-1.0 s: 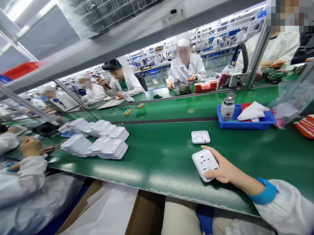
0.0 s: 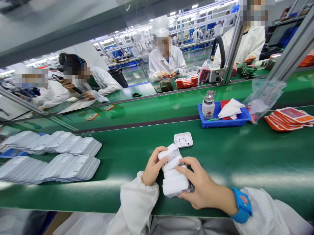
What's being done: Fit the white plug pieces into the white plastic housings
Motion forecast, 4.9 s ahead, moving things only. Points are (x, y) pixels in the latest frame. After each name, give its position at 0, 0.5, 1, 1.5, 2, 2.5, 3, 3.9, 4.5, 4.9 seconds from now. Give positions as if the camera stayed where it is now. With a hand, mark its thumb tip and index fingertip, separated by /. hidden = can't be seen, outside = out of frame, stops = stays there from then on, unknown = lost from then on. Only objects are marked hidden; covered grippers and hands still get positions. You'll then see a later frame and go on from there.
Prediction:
stack of white plastic housings: (176, 182) (170, 173) (166, 171) (171, 172) (169, 171) (171, 173) (170, 174) (171, 177) (166, 175) (171, 177)
left hand: (168, 156)/(168, 151) (167, 148)/(171, 153) (148, 162)/(151, 153) (174, 202)/(156, 154) (178, 192)/(160, 158) (173, 187)/(162, 158) (174, 190)/(163, 159) stops
right hand: (183, 192)/(175, 168) (176, 198)/(175, 147) (174, 197)/(172, 150) (179, 198)/(174, 150) (167, 193)/(176, 146) (177, 163)/(175, 151) (176, 167)/(172, 152) (168, 194)/(166, 165) (164, 175)/(160, 153) (164, 154)/(164, 146)

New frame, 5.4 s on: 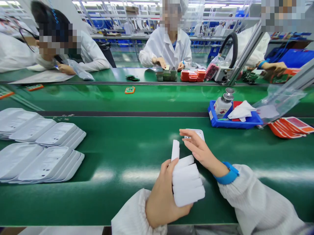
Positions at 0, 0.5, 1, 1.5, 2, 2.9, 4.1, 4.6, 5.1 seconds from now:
stack of white plastic housings: (187, 181) (182, 175) (182, 174) (184, 177) (178, 174) (177, 166) (201, 151) (186, 144) (191, 133)
left hand: (187, 198)/(179, 160) (187, 195)/(167, 155) (186, 193)/(167, 154) (188, 205)/(168, 153) (184, 202)/(160, 152) (148, 160)/(172, 150) (187, 149)/(190, 146) (189, 151)/(176, 131) (192, 146)/(197, 133)
right hand: (184, 141)/(180, 132) (192, 182)/(184, 145) (196, 195)/(188, 146) (193, 210)/(191, 150) (196, 170)/(184, 148) (198, 174)/(193, 152) (218, 150)/(204, 138) (200, 157)/(192, 149) (200, 148)/(199, 146)

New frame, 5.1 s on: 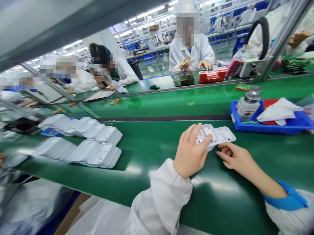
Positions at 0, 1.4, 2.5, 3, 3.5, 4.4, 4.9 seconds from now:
stack of white plastic housings: (206, 136) (201, 122) stops
white plastic housing: (224, 135) (224, 135) (224, 135) (221, 137) (222, 143) (208, 154) (207, 153)
white plastic housing: hidden (218, 159) (202, 146) (154, 143) stops
left hand: (207, 150)/(212, 137) (207, 166)/(204, 146) (183, 144)/(191, 141) (158, 149)/(154, 145) (211, 171)/(213, 159) (206, 157)/(205, 153) (205, 155)/(203, 146)
right hand: (219, 153)/(218, 150) (224, 166)/(218, 163) (229, 147)/(225, 153) (229, 147)/(229, 145) (230, 150)/(233, 152) (212, 160)/(213, 153) (218, 156)/(222, 157)

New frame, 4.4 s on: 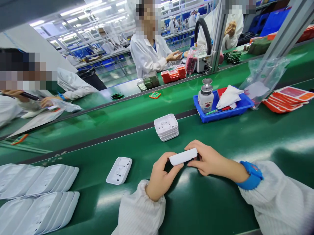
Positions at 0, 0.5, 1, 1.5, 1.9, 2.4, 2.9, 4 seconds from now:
left hand: (181, 163)/(179, 159) (179, 161)/(176, 151) (176, 156)/(180, 156) (175, 155)/(183, 163) (177, 155)/(184, 161) (178, 156)/(183, 157) (178, 156)/(183, 158) (176, 155)/(184, 161)
right hand: (189, 163)/(187, 155) (191, 159)/(194, 158) (187, 169)/(186, 158) (193, 146)/(196, 157) (189, 153)/(187, 147) (192, 152)/(188, 145) (195, 147)/(187, 147) (192, 149)/(185, 148)

